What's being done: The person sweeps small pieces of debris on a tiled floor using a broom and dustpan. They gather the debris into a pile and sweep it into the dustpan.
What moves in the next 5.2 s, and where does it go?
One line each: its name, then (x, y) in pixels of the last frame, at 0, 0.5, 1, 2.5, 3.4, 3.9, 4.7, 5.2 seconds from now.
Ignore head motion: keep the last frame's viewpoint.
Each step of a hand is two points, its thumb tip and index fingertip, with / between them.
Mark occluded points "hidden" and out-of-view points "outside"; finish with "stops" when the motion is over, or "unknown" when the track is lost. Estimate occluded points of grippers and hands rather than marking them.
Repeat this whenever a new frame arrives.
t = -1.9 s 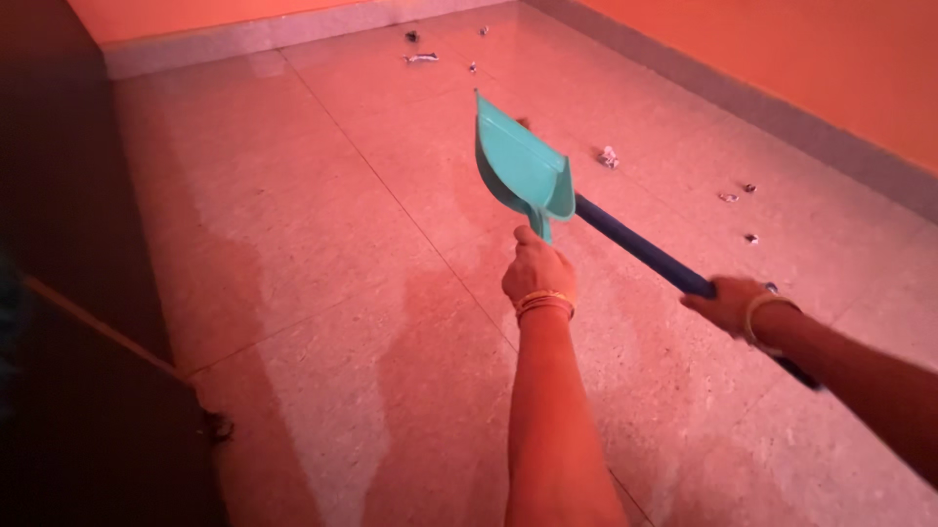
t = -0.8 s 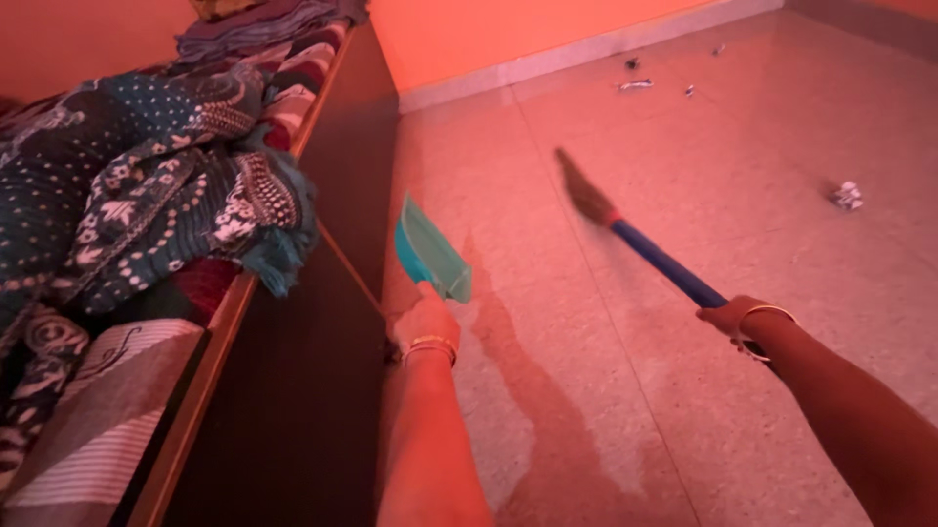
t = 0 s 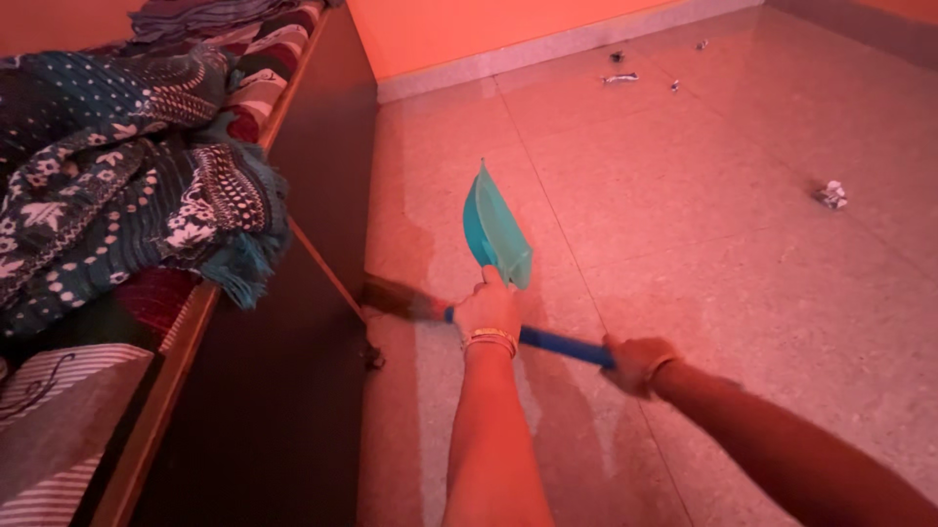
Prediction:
teal plastic dustpan: (497, 234) (440, 231) (468, 201) (468, 209) (445, 219) (411, 230) (417, 239) (394, 214)
broom with blue handle: (535, 337) (710, 250) (498, 365) (568, 299) (509, 353) (713, 262) (542, 291) (596, 265)
left hand: (512, 288)/(489, 282) (461, 294)/(435, 273) (473, 273)/(459, 258) (467, 288)/(457, 268) (446, 293)/(431, 276) (414, 297)/(400, 282) (410, 295)/(406, 288) (424, 276)/(400, 268)
right hand: (601, 374)/(612, 352) (730, 325)/(749, 346) (585, 407)/(596, 386) (682, 356)/(699, 342) (646, 407)/(658, 377) (733, 340)/(756, 358) (639, 350)/(664, 338) (675, 352)/(709, 346)

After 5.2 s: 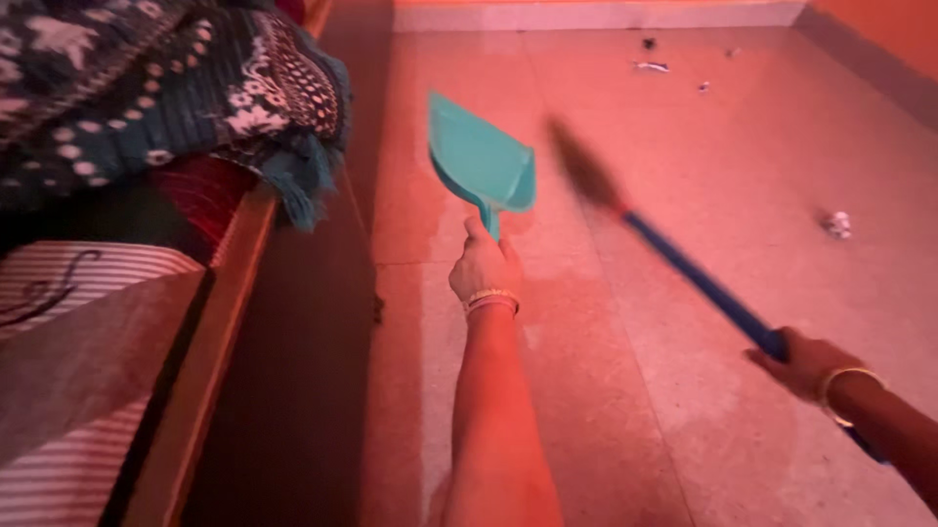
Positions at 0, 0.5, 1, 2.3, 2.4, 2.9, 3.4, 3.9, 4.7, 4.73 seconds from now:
teal plastic dustpan: (482, 161) (478, 171) (499, 159) (449, 121) (458, 107) (465, 3) (527, 106) (494, 73) (564, 85) (564, 83)
broom with blue handle: (667, 250) (682, 362) (618, 273) (453, 229) (442, 229) (401, 226) (513, 196) (638, 169) (586, 276) (584, 256)
left hand: (506, 239)/(477, 226) (516, 236)/(492, 232) (540, 251)/(513, 241) (443, 228)/(418, 220) (450, 219)/(424, 211) (450, 98)/(410, 81) (525, 151)/(492, 142) (507, 109)/(477, 112) (579, 122)/(560, 122) (576, 122)/(558, 120)
right hand: (747, 353)/(775, 350) (905, 484)/(934, 475) (679, 375)/(695, 385) (481, 290)/(490, 289) (477, 289)/(485, 291) (390, 305)/(392, 305) (530, 271)/(530, 261) (608, 235)/(615, 241) (664, 335)/(675, 325) (673, 336)/(686, 330)

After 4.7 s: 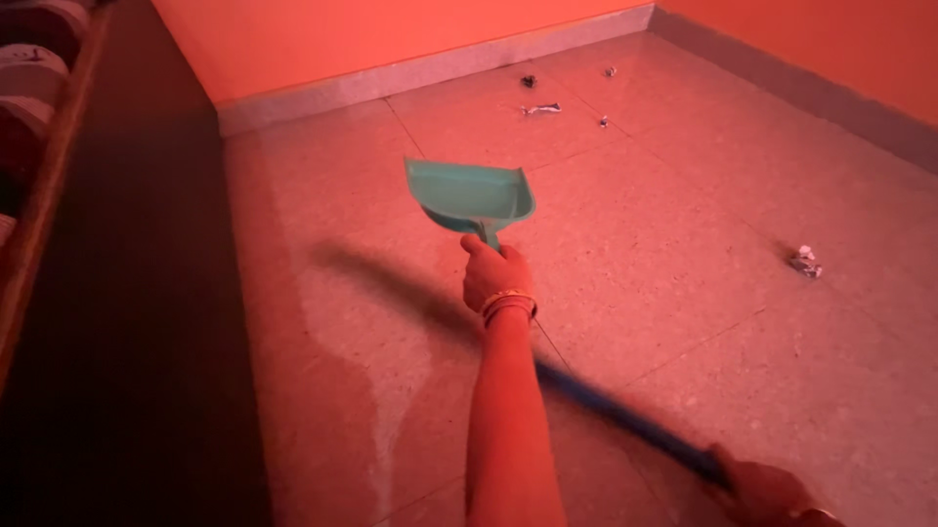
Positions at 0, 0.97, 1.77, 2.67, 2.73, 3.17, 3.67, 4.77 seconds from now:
teal plastic dustpan: (471, 198) (302, 159) (447, 253) (409, 246) (406, 249) (436, 244) (472, 251) (288, 195)
broom with blue handle: (554, 378) (475, 417) (654, 242) (551, 353) (540, 410) (470, 377) (623, 242) (672, 271)
left hand: (501, 245)/(476, 246) (365, 242)/(321, 234) (427, 287)/(413, 273) (385, 321)/(351, 315) (381, 319)/(348, 315) (422, 297)/(390, 294) (437, 291)/(411, 283) (327, 258)/(294, 278)
right hand: (702, 479)/(711, 457) (599, 429)/(607, 398) (784, 311)/(780, 308) (687, 355)/(683, 324) (667, 392)/(656, 351) (566, 371)/(568, 339) (668, 313)/(696, 320) (766, 332)/(791, 328)

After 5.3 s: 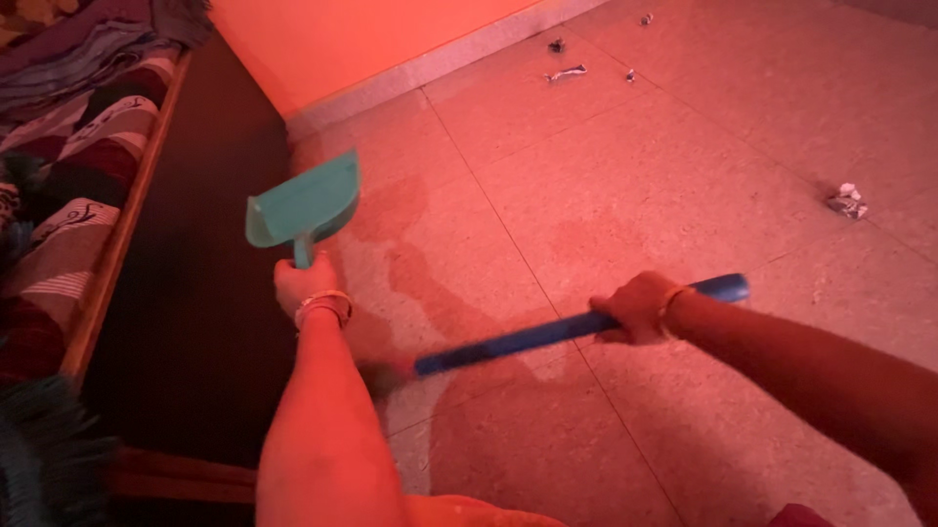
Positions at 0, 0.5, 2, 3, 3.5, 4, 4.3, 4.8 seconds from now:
teal plastic dustpan: (305, 205) (372, 188) (413, 218) (393, 237) (372, 226) (352, 245) (345, 252) (344, 213)
broom with blue handle: (491, 348) (581, 250) (541, 296) (556, 215) (442, 355) (444, 290) (467, 253) (476, 243)
left hand: (325, 252)/(305, 264) (364, 240)/(345, 241) (387, 269)/(369, 256) (367, 284)/(347, 278) (357, 280)/(333, 275) (337, 310)/(310, 300) (318, 305)/(290, 292) (329, 263)/(306, 251)
right hand: (602, 340)/(607, 312) (663, 283)/(687, 271) (645, 318)/(656, 298) (625, 263)/(647, 257) (531, 359)/(537, 336) (504, 322)/(517, 310) (508, 315)/(513, 305) (539, 290)/(543, 279)

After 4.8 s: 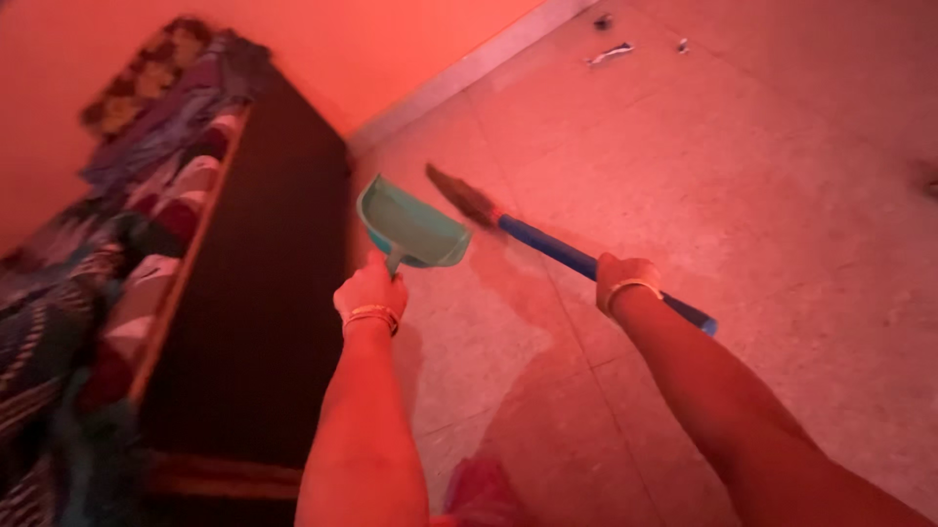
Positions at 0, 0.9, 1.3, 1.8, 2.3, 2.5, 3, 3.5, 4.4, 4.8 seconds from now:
teal plastic dustpan: (409, 228) (459, 129) (444, 120) (386, 130) (395, 173) (412, 175) (439, 198) (364, 224) (332, 214) (325, 214)
broom with blue handle: (538, 242) (572, 300) (465, 340) (559, 236) (566, 192) (527, 270) (499, 225) (425, 313) (442, 189) (409, 247)
left hand: (399, 274)/(380, 265) (474, 167)/(475, 182) (456, 173)/(472, 177) (393, 193)/(405, 199) (396, 210)/(387, 219) (411, 210)/(405, 217) (418, 228)/(411, 229) (361, 259)/(353, 259) (351, 246)/(343, 250) (346, 250)/(337, 251)
right hand: (607, 284)/(612, 272) (695, 312)/(711, 291) (587, 342)/(594, 311) (653, 253)/(668, 226) (651, 203)/(665, 184) (618, 250)/(619, 229) (550, 244)/(566, 228) (450, 343)/(459, 323) (478, 244)/(482, 242) (447, 274)/(452, 277)

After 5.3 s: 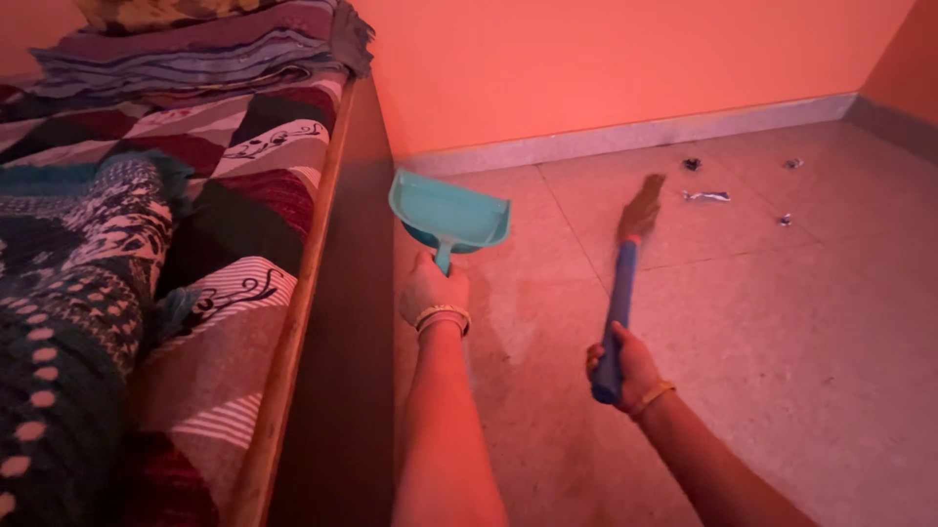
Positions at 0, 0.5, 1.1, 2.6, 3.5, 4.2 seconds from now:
teal plastic dustpan: (448, 215) (474, 204) (462, 212) (461, 213) (473, 219) (487, 238)
broom with blue handle: (624, 275) (481, 351) (595, 316) (483, 356) (621, 297) (649, 310)
left hand: (454, 266)/(439, 264) (467, 259)/(454, 255) (455, 268)/(440, 256) (457, 267)/(436, 270) (457, 269)/(442, 260) (457, 286)/(450, 273)
right hand: (613, 322)/(601, 342) (505, 385)/(511, 399) (586, 388)/(588, 395) (537, 455)/(540, 471) (614, 366)/(593, 371) (619, 360)/(610, 370)

